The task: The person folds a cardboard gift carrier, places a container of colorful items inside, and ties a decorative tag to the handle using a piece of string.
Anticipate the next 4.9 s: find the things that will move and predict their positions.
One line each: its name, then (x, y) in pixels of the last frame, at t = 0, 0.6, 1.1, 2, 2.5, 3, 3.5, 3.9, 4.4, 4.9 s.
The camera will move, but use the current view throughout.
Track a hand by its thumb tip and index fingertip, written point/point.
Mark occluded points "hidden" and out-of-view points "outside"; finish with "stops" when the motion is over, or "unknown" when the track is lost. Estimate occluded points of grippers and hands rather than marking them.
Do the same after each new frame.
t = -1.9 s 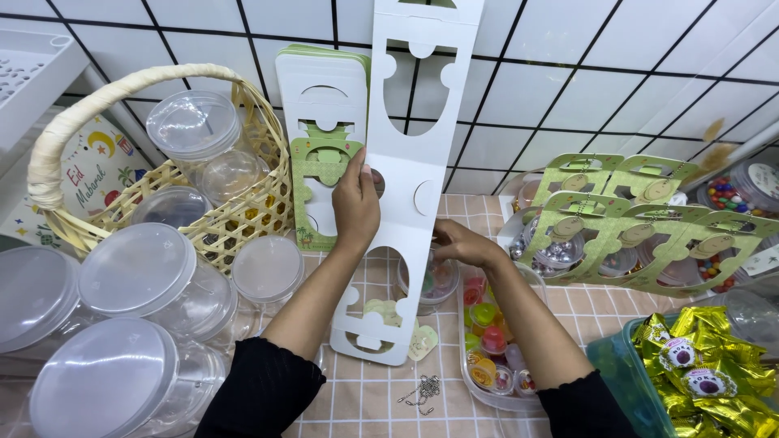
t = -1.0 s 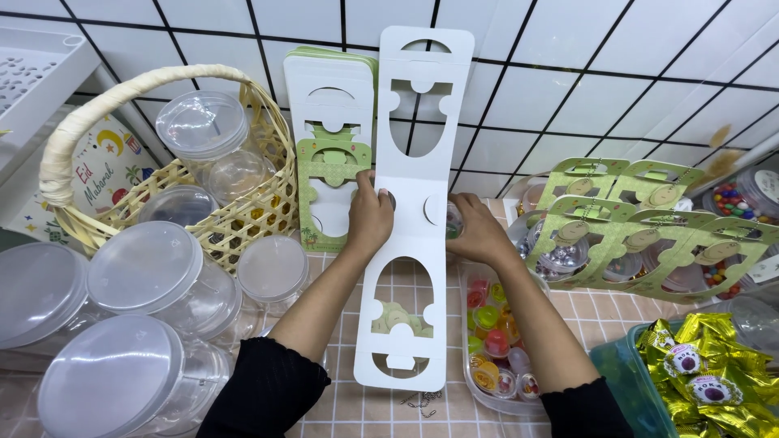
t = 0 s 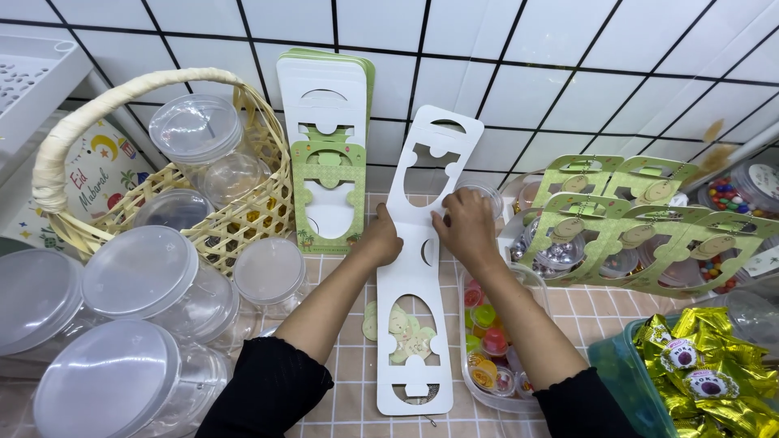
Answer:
green and white cardboard gift carrier: (411, 246) (413, 249) (416, 249) (417, 240) (417, 241) (420, 256) (422, 259) (424, 261) stops
small clear jar of colorful jellies: (483, 206) (483, 206) (483, 206) (483, 206) (466, 211) (431, 206) (428, 214) (424, 221) (421, 224) (427, 228)
left hand: (396, 238)/(381, 211) (390, 256)/(394, 252) (383, 258)/(388, 257) (388, 252)/(392, 231) (395, 261)/(394, 231) (404, 268)/(398, 236) (404, 266)/(399, 230) (403, 260)/(396, 232) (384, 284)/(386, 269) (394, 271)/(386, 260)
right hand: (434, 213)/(444, 208) (429, 258)/(422, 248) (448, 240)/(437, 225) (445, 242)/(473, 182) (452, 222)/(496, 174) (417, 217)/(463, 169) (414, 231)/(451, 173) (411, 242)/(436, 180) (413, 249)/(428, 185) (421, 220)/(442, 186)

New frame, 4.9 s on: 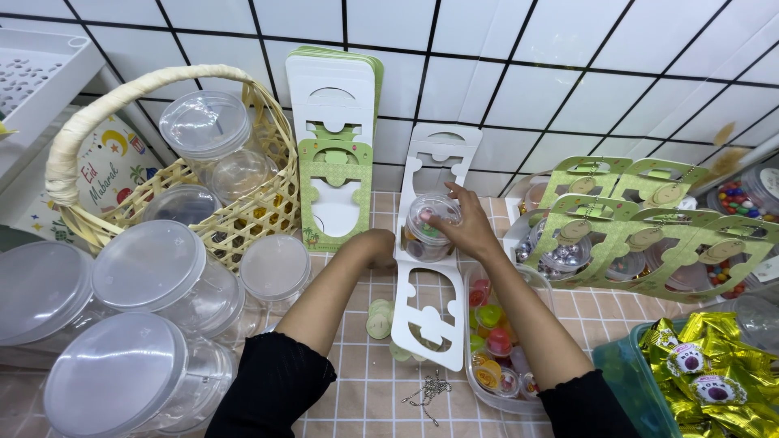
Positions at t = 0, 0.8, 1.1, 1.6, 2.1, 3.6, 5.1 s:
green and white cardboard gift carrier: (430, 262) (442, 219) stops
left hand: (397, 269)/(389, 258) (419, 234)/(396, 215) (427, 225)/(400, 204) (426, 208)/(393, 184) (427, 212)/(396, 166) (423, 189)/(420, 186) (435, 210)/(434, 202)
right hand: (424, 218)/(446, 184) (498, 178)/(478, 173) (486, 175)/(458, 175) (494, 192)/(464, 182) (454, 192)/(454, 199) (454, 204)/(484, 185) (452, 204)/(451, 203)

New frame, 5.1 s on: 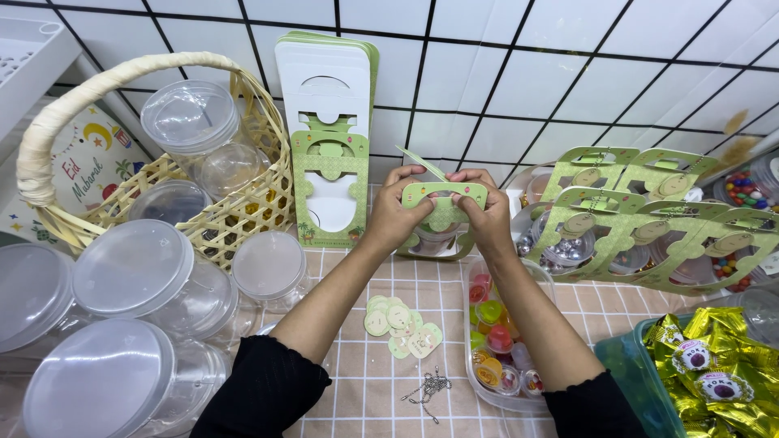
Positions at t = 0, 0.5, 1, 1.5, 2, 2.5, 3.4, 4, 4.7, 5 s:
left hand: (434, 205)/(433, 197) (428, 194)/(420, 183) (428, 193)/(419, 161) (421, 192)/(417, 166) (432, 202)/(427, 188) (435, 201)/(427, 185) (416, 188)/(411, 178) (428, 194)/(428, 179) stops
right hand: (452, 199)/(451, 198) (447, 197)/(447, 185) (454, 195)/(465, 172) (454, 194)/(493, 152) (444, 198)/(455, 193) (442, 201)/(454, 190) (442, 197)/(455, 186) (446, 195)/(456, 189) (442, 199)/(454, 183) (442, 218)/(454, 181)

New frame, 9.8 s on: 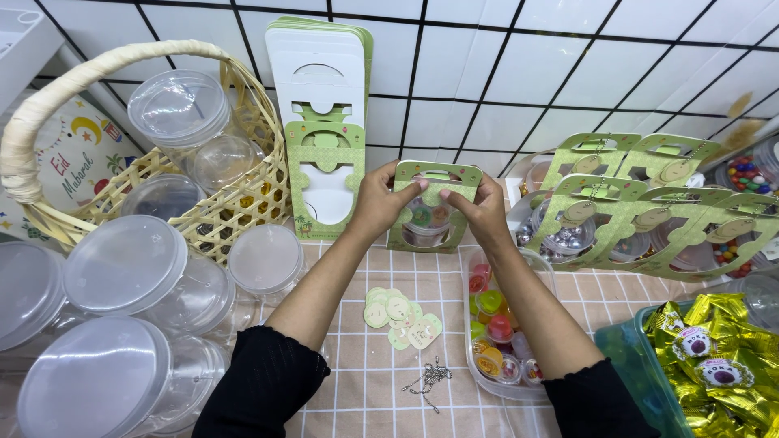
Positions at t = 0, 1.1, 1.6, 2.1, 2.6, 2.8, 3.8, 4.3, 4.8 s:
left hand: (426, 187)/(422, 180) (428, 185)/(424, 179) (428, 185)/(425, 180) (429, 185)/(425, 178) (423, 179)/(422, 176) (421, 181)/(419, 178) (417, 180)/(417, 180) (438, 189)/(443, 185) (433, 185)/(431, 188)
right hand: (435, 196)/(448, 179) (443, 188)/(449, 178) (434, 191)/(446, 179) (433, 186)/(445, 177) (455, 178)/(455, 173) (453, 181)/(453, 174) (469, 180)/(465, 182) (466, 177)/(458, 182) (451, 183)/(455, 183)

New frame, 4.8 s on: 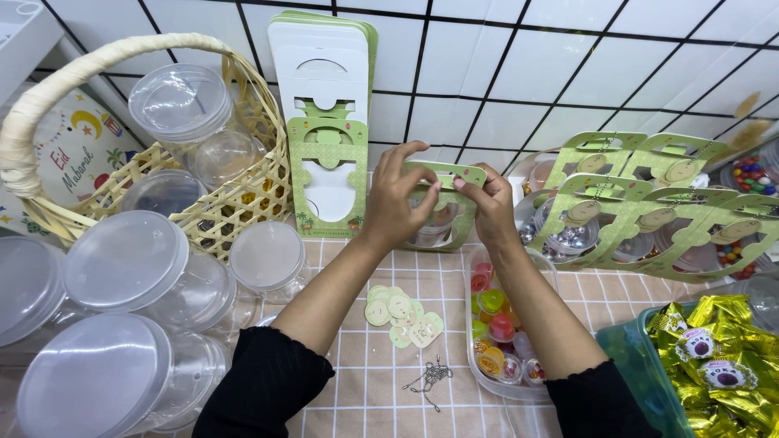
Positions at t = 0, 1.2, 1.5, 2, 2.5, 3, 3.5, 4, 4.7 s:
left hand: (436, 183)/(434, 186) (415, 166)/(413, 167) (410, 164)/(404, 174) (404, 175)/(391, 193) (454, 244)/(453, 239) (434, 271)/(439, 276) (430, 361)/(433, 342) (431, 353)/(439, 348) (422, 344)/(434, 341)
right hand: (454, 181)/(459, 181) (463, 167)/(483, 139) (461, 172)/(477, 140) (460, 171)/(471, 142) (473, 165)/(474, 150) (481, 164)/(473, 148) (479, 170)/(475, 147) stops

